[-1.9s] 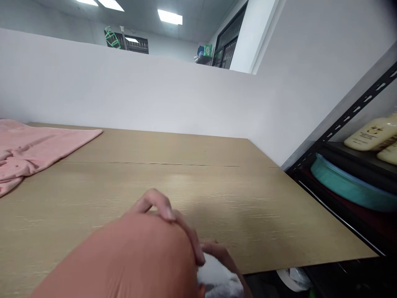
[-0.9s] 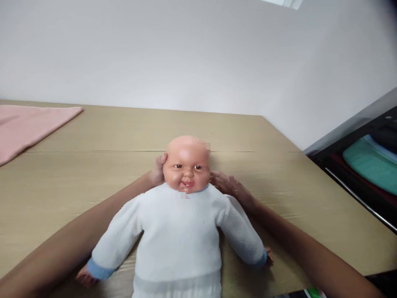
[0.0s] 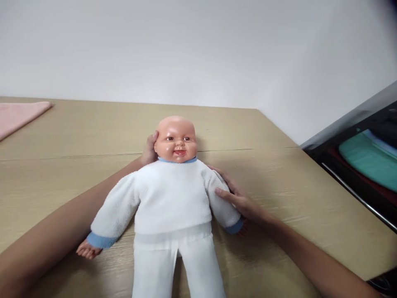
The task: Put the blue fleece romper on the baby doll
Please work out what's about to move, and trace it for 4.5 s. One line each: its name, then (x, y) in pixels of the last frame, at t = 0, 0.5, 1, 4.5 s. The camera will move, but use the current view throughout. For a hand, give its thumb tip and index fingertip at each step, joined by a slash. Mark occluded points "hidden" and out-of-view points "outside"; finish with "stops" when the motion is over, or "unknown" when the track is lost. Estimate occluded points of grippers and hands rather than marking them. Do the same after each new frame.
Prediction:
baby doll in white clothes: (174, 214) (175, 192) (176, 192) (165, 186)
left hand: (156, 128)/(177, 133) (159, 119)/(175, 127) (165, 121)/(180, 131) unknown
right hand: (215, 189)/(208, 169) (218, 180)/(214, 164) (220, 181)/(215, 167) unknown

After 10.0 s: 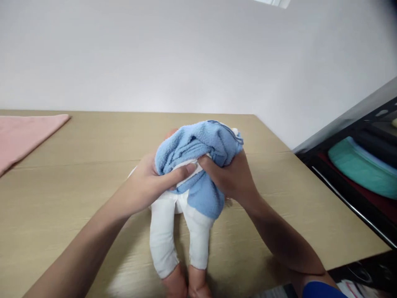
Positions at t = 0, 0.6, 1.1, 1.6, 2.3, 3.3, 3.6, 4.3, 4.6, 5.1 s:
blue fleece romper: (198, 161) (176, 271) outside (173, 295) (180, 251) (189, 269) (194, 269) (195, 269) (194, 260) (189, 248)
left hand: (194, 167)/(185, 161) (155, 262)/(158, 228) outside/(160, 256) (153, 290)/(151, 252) (160, 261)/(160, 256) (192, 287)/(187, 220) (202, 256)/(191, 242) (194, 281)/(197, 248) (194, 260)/(195, 241) (190, 270)/(199, 243)
right hand: (196, 159)/(198, 155) (179, 275)/(175, 277) outside/(169, 256) outside/(164, 253) (177, 257)/(177, 240) (197, 253)/(198, 233) (205, 265)/(206, 249) (216, 270)/(211, 257) (211, 275)/(202, 259) (207, 251)/(200, 236)

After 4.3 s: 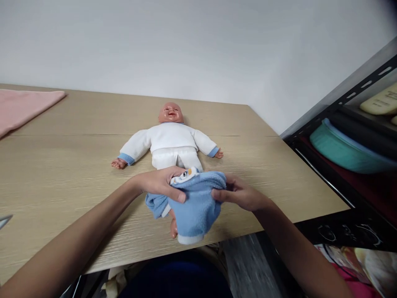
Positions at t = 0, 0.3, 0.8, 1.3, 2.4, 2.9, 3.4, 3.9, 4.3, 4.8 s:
blue fleece romper: (191, 200) (190, 197) (186, 188) (196, 195) (199, 202) (192, 192) (191, 187) (183, 193) (176, 176) (175, 162)
left hand: (191, 203)/(193, 191) (190, 194)/(191, 188) (188, 192)/(195, 190) (199, 192)/(198, 184) (200, 197)/(203, 181) (191, 201)/(199, 185) (203, 197)/(197, 187) (159, 206)/(156, 199) (156, 165)/(149, 165) (161, 149)/(154, 148)
right hand: (208, 195)/(205, 196) (205, 199)/(197, 199) (202, 188)/(196, 185) (204, 192)/(205, 181) (213, 207)/(209, 195) (210, 201)/(213, 192) (216, 192)/(208, 181) (201, 172)/(200, 172) (189, 154)/(191, 155) (188, 144)/(189, 143)

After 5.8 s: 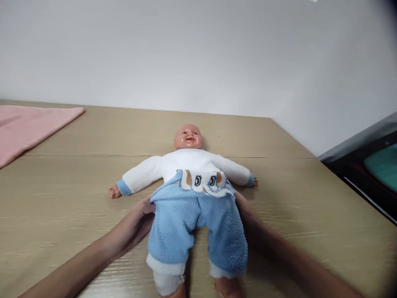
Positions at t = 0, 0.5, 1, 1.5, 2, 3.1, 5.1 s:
baby doll in white clothes: (194, 178) (193, 182) (192, 183) (192, 183) (192, 183) (180, 169) (186, 172)
blue fleece romper: (197, 211) (196, 218) (190, 218) (191, 221) (193, 200) (189, 198) (195, 203)
left hand: (162, 205)/(171, 201) (160, 196)/(166, 200) (158, 202)/(155, 199) (170, 200)/(172, 196) (178, 165)/(173, 169) (159, 174)/(159, 174) (164, 153)/(158, 157)
right hand: (223, 187)/(211, 181) (227, 186)/(217, 192) (226, 197)/(224, 195) (202, 195)/(205, 183) (205, 170)/(206, 165) (153, 162)/(147, 160) (165, 153)/(173, 159)

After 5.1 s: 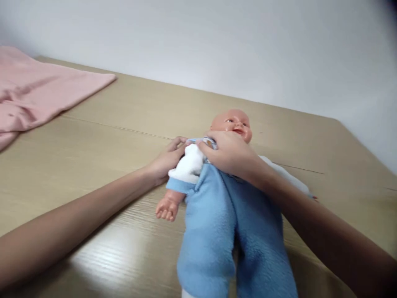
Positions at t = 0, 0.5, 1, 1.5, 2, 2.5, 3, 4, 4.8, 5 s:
baby doll in white clothes: (223, 174) (222, 175) (229, 171) (231, 177) (232, 182) (247, 182) (261, 185) (251, 187) (259, 188) (259, 188)
blue fleece romper: (230, 215) (234, 217) (234, 209) (235, 214) (231, 218) (230, 215) (257, 223) (234, 215) (240, 217) (241, 217)
left hand: (198, 142)/(188, 146) (201, 145)/(196, 149) (192, 169)/(190, 157) (193, 162)/(182, 155) (276, 183)/(272, 170) (282, 189)/(281, 189) (317, 192)/(324, 197) (296, 178)/(267, 169) (274, 156)/(261, 159) (270, 155)/(260, 154)
right hand: (199, 142)/(206, 152) (206, 141)/(213, 147) (222, 141)/(226, 141) (254, 172)/(252, 176) (278, 194)/(283, 176) (309, 194)/(328, 174) (280, 189)/(288, 182) (283, 170)/(284, 169) unknown

